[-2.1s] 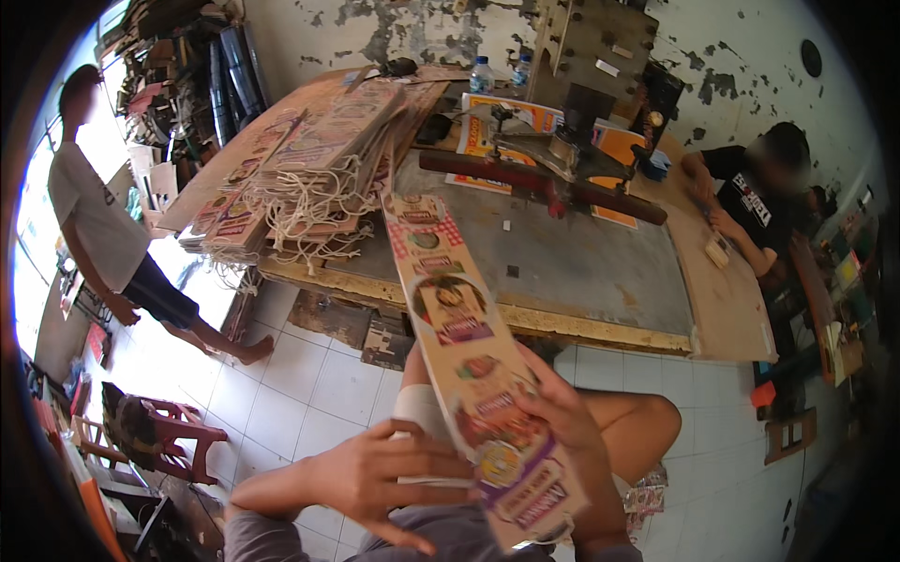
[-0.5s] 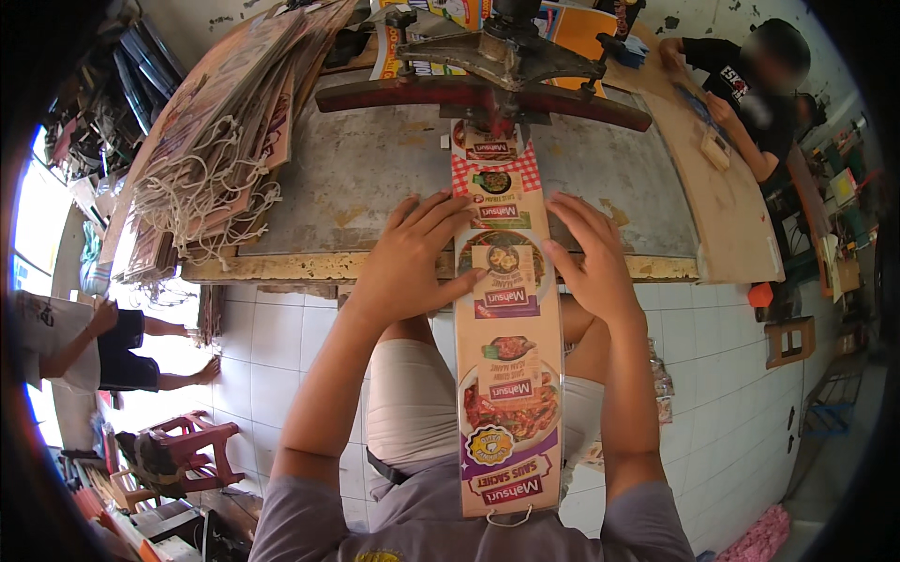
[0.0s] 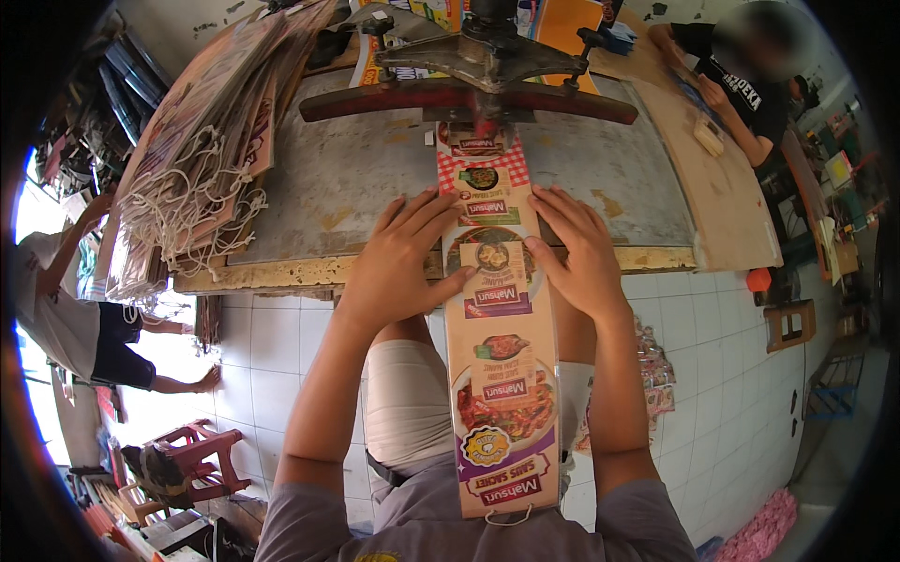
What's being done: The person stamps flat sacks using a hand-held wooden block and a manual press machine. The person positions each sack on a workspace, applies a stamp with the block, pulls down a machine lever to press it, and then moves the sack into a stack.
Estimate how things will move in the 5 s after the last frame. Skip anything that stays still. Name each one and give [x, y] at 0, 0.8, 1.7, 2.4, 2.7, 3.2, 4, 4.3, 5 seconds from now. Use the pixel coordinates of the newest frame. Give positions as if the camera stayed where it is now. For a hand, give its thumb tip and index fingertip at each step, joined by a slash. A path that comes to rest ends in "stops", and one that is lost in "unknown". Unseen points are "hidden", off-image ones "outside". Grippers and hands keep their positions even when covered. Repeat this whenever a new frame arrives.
small wooden block: [709, 139] [709, 139] [709, 139] [709, 139] [705, 135] [706, 135] [627, 200] [500, 209] [478, 160]
right hand: [529, 240]/[534, 199] [530, 241]/[536, 199] [528, 243]/[536, 198] [649, 169]/[655, 153] [699, 154]/[712, 135] [704, 153]/[709, 133] [639, 258]/[639, 218] [523, 274]/[507, 229] [496, 189]/[482, 159]

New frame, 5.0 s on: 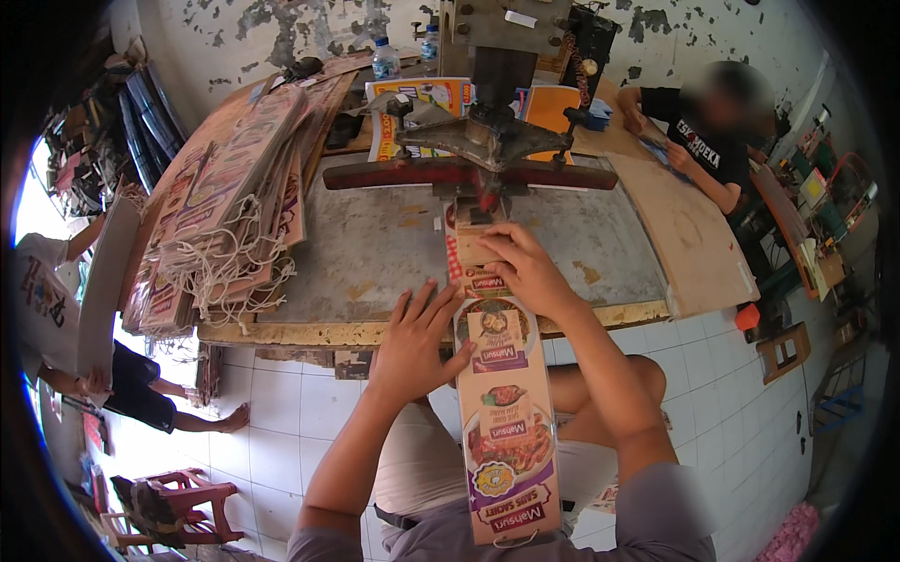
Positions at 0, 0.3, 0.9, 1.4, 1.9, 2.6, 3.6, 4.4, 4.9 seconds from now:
small wooden block: [481, 243] [481, 240] [476, 239] [480, 242] [488, 240] [622, 270] [678, 192] stops
left hand: [467, 344]/[460, 295] [466, 346]/[459, 296] [467, 347]/[458, 299] [467, 346]/[458, 297] [465, 346]/[457, 297] [415, 393]/[398, 351] [424, 381]/[397, 352] [426, 379]/[398, 348] [427, 373]/[406, 348]
right hand: [494, 266]/[482, 240] [491, 269]/[484, 242] [497, 262]/[492, 240] [496, 264]/[491, 242] [494, 264]/[491, 240] [632, 323]/[631, 299] [680, 210]/[683, 196] [653, 238]/[672, 221] [659, 291]/[653, 271]

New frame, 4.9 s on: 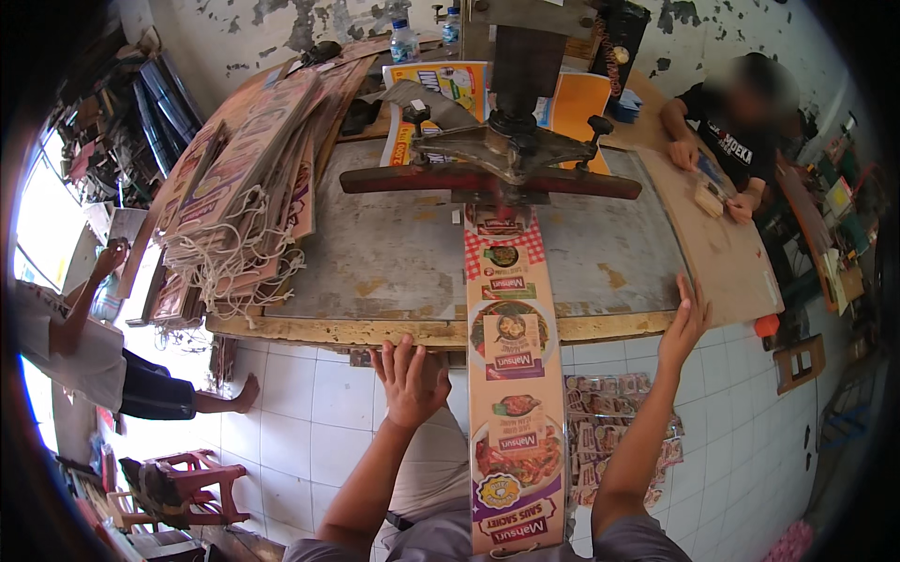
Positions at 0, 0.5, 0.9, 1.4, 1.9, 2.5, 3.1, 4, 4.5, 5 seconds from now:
long printed Mahsuri flat sack: [513, 368] [513, 368] [513, 368] [513, 368] [513, 368] [513, 368] [513, 368] [508, 345] [506, 303] [508, 315]
left hand: [440, 371]/[419, 346] [438, 369]/[419, 348] [438, 369]/[418, 348] [440, 369]/[419, 348] [438, 369]/[419, 349] [438, 369]/[419, 349] [464, 442]/[454, 400] [483, 430]/[481, 397] [463, 356]/[453, 315] [474, 359]/[471, 310]
right hand: [685, 298]/[679, 277] [681, 321]/[678, 294] [681, 321]/[678, 295] [682, 322]/[679, 295] [681, 322]/[679, 295] [680, 322]/[679, 295] [561, 352]/[564, 311] [532, 326]/[533, 280] [521, 271]/[522, 231] [538, 316]/[543, 271]

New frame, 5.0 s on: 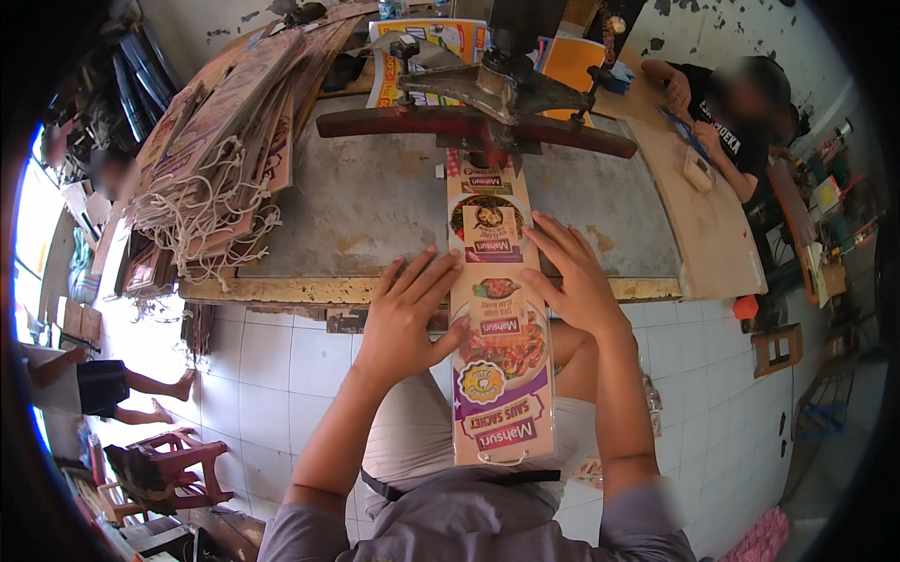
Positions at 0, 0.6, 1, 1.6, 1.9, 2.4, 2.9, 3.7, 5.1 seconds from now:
small wooden block: [697, 173] [697, 173] [697, 173] [697, 173] [697, 173] [697, 173] [696, 171] [654, 217] [485, 187]
right hand: [524, 275]/[530, 229] [524, 282]/[531, 234] [523, 282]/[531, 235] [522, 281]/[531, 234] [523, 280]/[530, 233] [585, 244]/[592, 213] [695, 195]/[707, 176] [661, 264]/[660, 235] [498, 227]/[491, 197]

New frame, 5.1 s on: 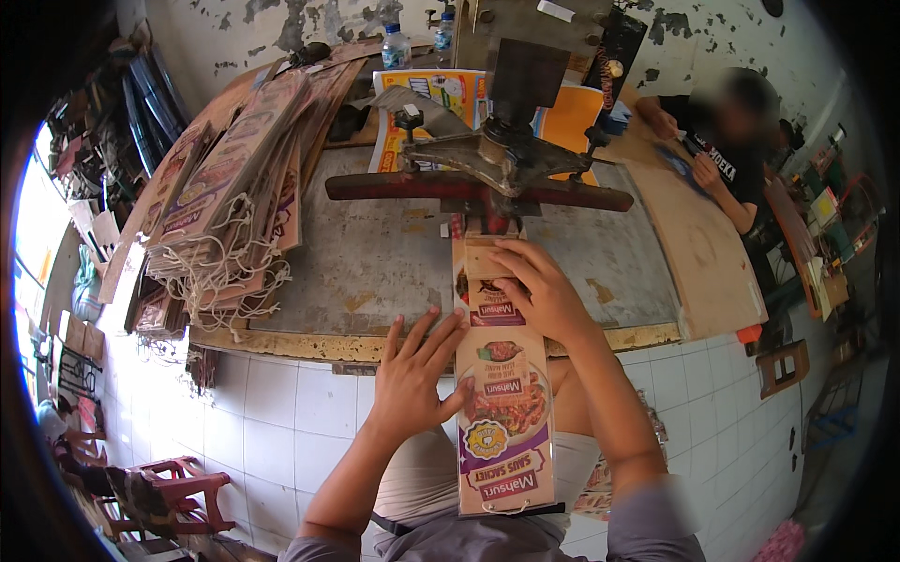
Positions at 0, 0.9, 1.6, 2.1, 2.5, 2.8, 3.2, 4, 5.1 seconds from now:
small wooden block: [489, 259] [487, 257] [589, 315] [701, 219] stops
left hand: [469, 377]/[460, 326] [468, 380]/[462, 327] [419, 399]/[402, 351] [406, 388]/[381, 356] [411, 377]/[380, 361] [409, 376]/[383, 359] stops
right hand: [502, 284]/[495, 256] [502, 281]/[500, 254] [600, 357]/[599, 329] [698, 228]/[701, 216] [696, 233]/[704, 217] [669, 256]/[684, 230] [647, 320]/[646, 300] [642, 339]/[641, 314] [643, 338]/[642, 313]

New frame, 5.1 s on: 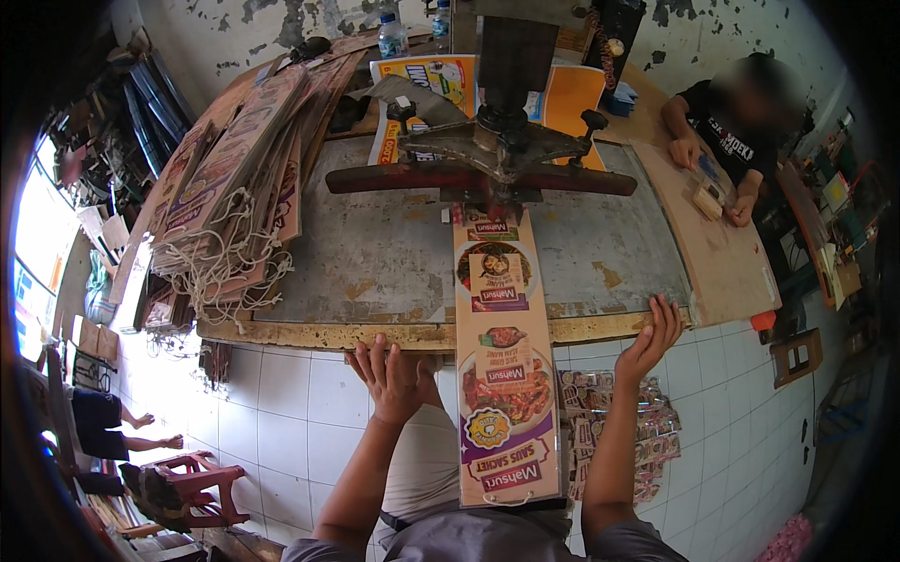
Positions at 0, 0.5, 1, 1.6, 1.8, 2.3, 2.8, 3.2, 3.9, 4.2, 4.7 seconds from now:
long printed Mahsuri flat sack: [502, 325] [502, 325] [502, 322] [502, 281] [498, 272] [501, 272] [498, 286] stops
left hand: [417, 364]/[391, 343] [427, 383]/[404, 347] [466, 386]/[465, 337] [466, 323]/[464, 280] [463, 312]/[461, 270] [458, 302]/[457, 259] stops
right hand: [652, 324]/[652, 298] [567, 341]/[575, 304] [536, 340]/[544, 294] [531, 287]/[538, 244] [526, 275]/[533, 233] [523, 267]/[533, 227] [523, 275]/[536, 232] stops

